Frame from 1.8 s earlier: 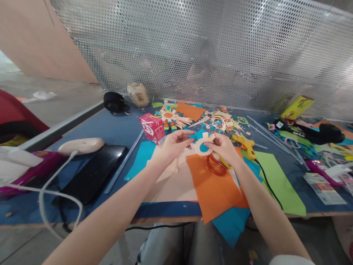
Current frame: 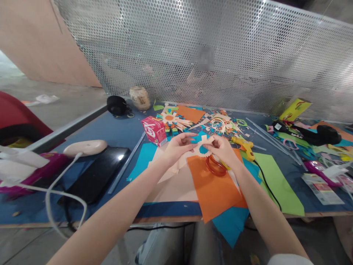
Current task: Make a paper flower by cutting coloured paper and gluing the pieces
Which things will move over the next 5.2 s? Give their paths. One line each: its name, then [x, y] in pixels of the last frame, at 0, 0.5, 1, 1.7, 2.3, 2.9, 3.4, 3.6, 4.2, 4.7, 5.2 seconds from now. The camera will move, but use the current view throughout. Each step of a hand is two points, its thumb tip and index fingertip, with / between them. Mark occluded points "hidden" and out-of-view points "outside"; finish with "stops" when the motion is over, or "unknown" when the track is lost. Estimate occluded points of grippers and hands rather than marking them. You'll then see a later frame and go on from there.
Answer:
left hand: [198, 145]/[197, 136] [199, 146]/[197, 137] [198, 145]/[196, 134] [196, 147]/[199, 137] [197, 149]/[198, 138] [196, 149]/[198, 139] [196, 149]/[198, 138] [197, 149]/[198, 139] [191, 139]/[189, 127] [195, 140]/[191, 131] [197, 143]/[195, 134]
right hand: [204, 145]/[209, 147] [203, 146]/[209, 147] [203, 146]/[209, 148] [206, 151]/[204, 154] [207, 151]/[203, 154] [206, 152]/[203, 154] [206, 152]/[203, 154] [207, 153]/[202, 155] [206, 140]/[211, 143] [203, 144]/[208, 146] [202, 145]/[207, 147]

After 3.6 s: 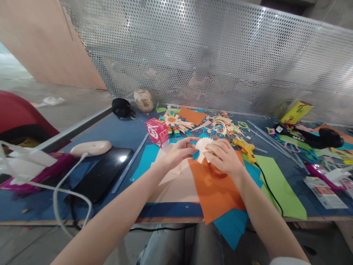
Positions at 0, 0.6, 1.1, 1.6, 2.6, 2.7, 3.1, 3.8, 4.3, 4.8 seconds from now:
peach paper flower with blue centre: [205, 147] [207, 145] [203, 149] [202, 151] [207, 145] [210, 145] [209, 150] [188, 159] [230, 132] [206, 143]
left hand: [198, 150]/[200, 140] [193, 140]/[191, 129] [196, 142]/[193, 132] [199, 145]/[196, 135] [193, 139]/[188, 130] [193, 141]/[189, 131] [190, 137]/[186, 130] [188, 137]/[185, 129] [151, 118]/[147, 114] [183, 134]/[179, 126]
right hand: [208, 154]/[204, 156] [207, 142]/[212, 144] [204, 146]/[209, 148] [204, 147]/[208, 149] [208, 143]/[212, 144] [211, 142]/[215, 141] [210, 147]/[212, 142] [184, 162]/[186, 147] [229, 133]/[229, 135] [209, 142]/[208, 143]

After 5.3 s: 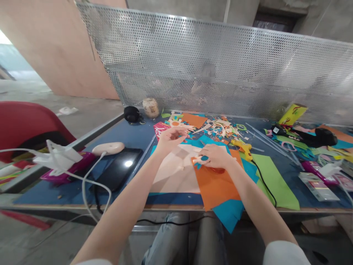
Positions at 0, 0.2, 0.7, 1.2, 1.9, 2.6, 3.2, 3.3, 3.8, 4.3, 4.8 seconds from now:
peach paper flower with blue centre: [203, 158] [204, 161] [205, 165] stops
peach paper strip: hidden hidden hidden hidden hidden hidden [205, 140] [202, 139] [200, 146] [196, 142] [195, 141]
yellow hot glue gun: [244, 148] [244, 148] [244, 148] [244, 148] [244, 148] [244, 148] [244, 148] [244, 148] [244, 148] [244, 148] [238, 143]
left hand: [188, 137]/[187, 131] [189, 139]/[189, 132] [190, 140]/[191, 132] [190, 141]/[192, 132] [190, 140]/[192, 130] [187, 135]/[189, 131] [193, 144]/[192, 145] [192, 143]/[192, 142] [198, 144]/[197, 146] [194, 140]/[193, 143] [194, 140]/[192, 140]
right hand: [201, 164]/[199, 158] [201, 173]/[199, 158] [204, 154]/[203, 150] [205, 153]/[203, 150] [186, 167]/[185, 160] [189, 161]/[183, 160] [206, 145]/[208, 144] [205, 145]/[207, 143] [204, 146]/[205, 145] [246, 132]/[246, 135] [236, 148]/[245, 148]

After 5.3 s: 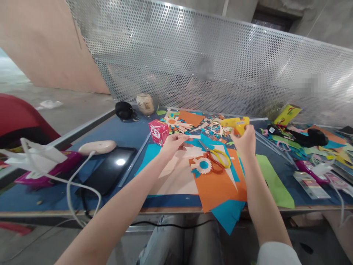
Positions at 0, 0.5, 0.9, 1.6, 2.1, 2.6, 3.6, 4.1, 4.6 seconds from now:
yellow hot glue gun: [236, 124] [217, 128] [216, 129] [216, 129] [217, 129] [218, 129] [230, 133] [238, 142] [241, 144]
right hand: [233, 131]/[241, 129] [220, 135]/[225, 132] [219, 136]/[223, 132] [218, 136]/[221, 133] [218, 136]/[221, 133] [219, 135]/[222, 133] [228, 138]/[233, 135] [239, 144]/[245, 146] [238, 142]/[250, 139]

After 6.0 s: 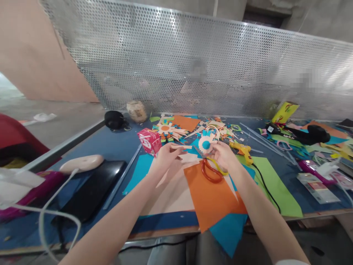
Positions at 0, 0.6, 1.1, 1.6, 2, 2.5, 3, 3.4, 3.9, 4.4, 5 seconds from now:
peach paper flower with blue centre: [206, 144] [204, 144] [198, 150] stops
peach paper strip: [184, 146] [183, 143] [178, 141] [178, 143] [177, 145] stops
left hand: [185, 146]/[182, 148] [185, 143]/[180, 144] [183, 142]/[181, 143] [184, 144]/[183, 145] [185, 145]/[183, 146] [186, 146]/[183, 147] [190, 147]/[186, 147] [189, 148]/[187, 146] [191, 149]/[188, 148] stops
right hand: [208, 144]/[212, 144] [207, 144]/[209, 143] [201, 149]/[204, 149] stops

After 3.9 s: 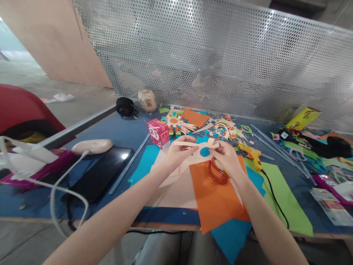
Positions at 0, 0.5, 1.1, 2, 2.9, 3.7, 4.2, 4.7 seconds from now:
peach paper flower with blue centre: [205, 151] [205, 151] [205, 150] [209, 147] [211, 146] [204, 148] [207, 147] [206, 150]
peach paper strip: [186, 144] [186, 144] [186, 144] [189, 145] [195, 144] [195, 144] [197, 148] [198, 149]
right hand: [209, 150]/[212, 151] [208, 150]/[211, 149] [208, 150]/[211, 149] [212, 147]/[215, 146] [215, 147]/[216, 143] [212, 152]/[205, 147] [212, 147]/[211, 149] [211, 153]/[206, 150]

